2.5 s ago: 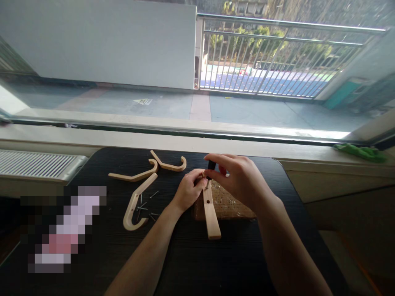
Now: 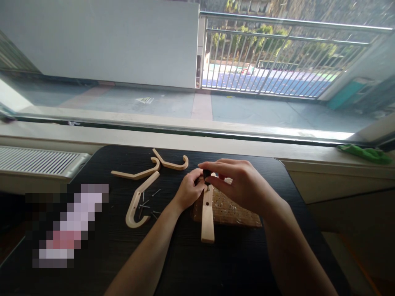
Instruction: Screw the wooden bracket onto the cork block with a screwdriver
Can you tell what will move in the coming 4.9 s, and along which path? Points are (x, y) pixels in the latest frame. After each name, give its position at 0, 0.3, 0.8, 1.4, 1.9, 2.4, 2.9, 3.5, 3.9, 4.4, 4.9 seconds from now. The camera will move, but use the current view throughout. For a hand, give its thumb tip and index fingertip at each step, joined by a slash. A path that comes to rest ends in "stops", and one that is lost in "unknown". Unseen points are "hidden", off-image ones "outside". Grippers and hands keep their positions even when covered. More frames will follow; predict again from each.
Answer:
small black screwdriver: (207, 176) (211, 173) (207, 175) (214, 168) (213, 171) (207, 176) (207, 177) (211, 176) (210, 174) (207, 175) (212, 176)
right hand: (210, 178)/(197, 169) (208, 177)/(207, 168) (204, 178)/(196, 169) (210, 169)/(206, 158) (204, 173)/(206, 167) (203, 177)/(192, 164) (206, 177)/(193, 166) (207, 175)/(198, 161) (205, 174)/(201, 168) (210, 176)/(197, 165) (210, 175)/(208, 171)

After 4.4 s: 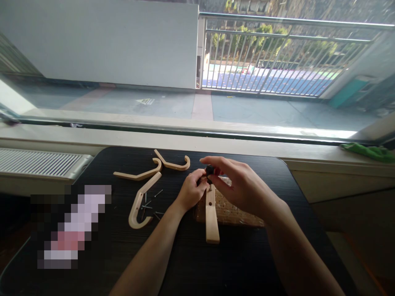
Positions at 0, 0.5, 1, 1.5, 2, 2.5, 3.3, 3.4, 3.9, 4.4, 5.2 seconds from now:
right hand: (212, 176)/(199, 164) (213, 175)/(210, 170) (210, 176)/(210, 172) (210, 176)/(211, 170) (208, 175)/(210, 172) (216, 174)/(212, 172) (214, 174)/(217, 175) stops

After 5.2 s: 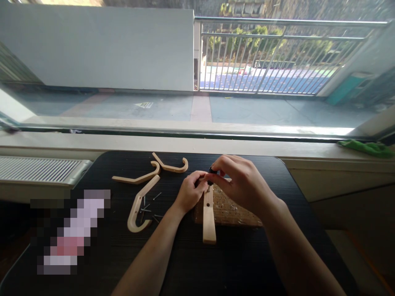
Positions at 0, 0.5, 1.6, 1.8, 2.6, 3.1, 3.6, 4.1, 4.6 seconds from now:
left hand: (207, 179)/(210, 179) (207, 179)/(210, 178) (205, 181)/(210, 179) (205, 181)/(210, 179) (208, 177)/(206, 171) (200, 175)/(196, 180) (195, 173)/(197, 181) (192, 170)/(187, 156) (194, 176)/(194, 161)
right hand: (208, 174)/(215, 177) (206, 173)/(215, 176) (209, 178)/(210, 179) (209, 178)/(211, 178) (210, 177)/(213, 178) (210, 177)/(214, 177) (211, 177)/(214, 176) (211, 177)/(215, 176) (218, 177)/(215, 176)

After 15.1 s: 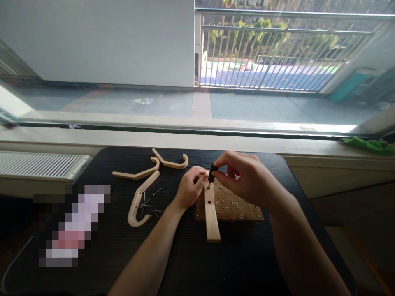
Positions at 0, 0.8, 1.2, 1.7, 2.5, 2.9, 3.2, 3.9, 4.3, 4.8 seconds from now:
left hand: (207, 173)/(207, 180) (206, 172)/(208, 176) (207, 173)/(207, 179) (198, 169)/(206, 170) (206, 180)/(208, 178) stops

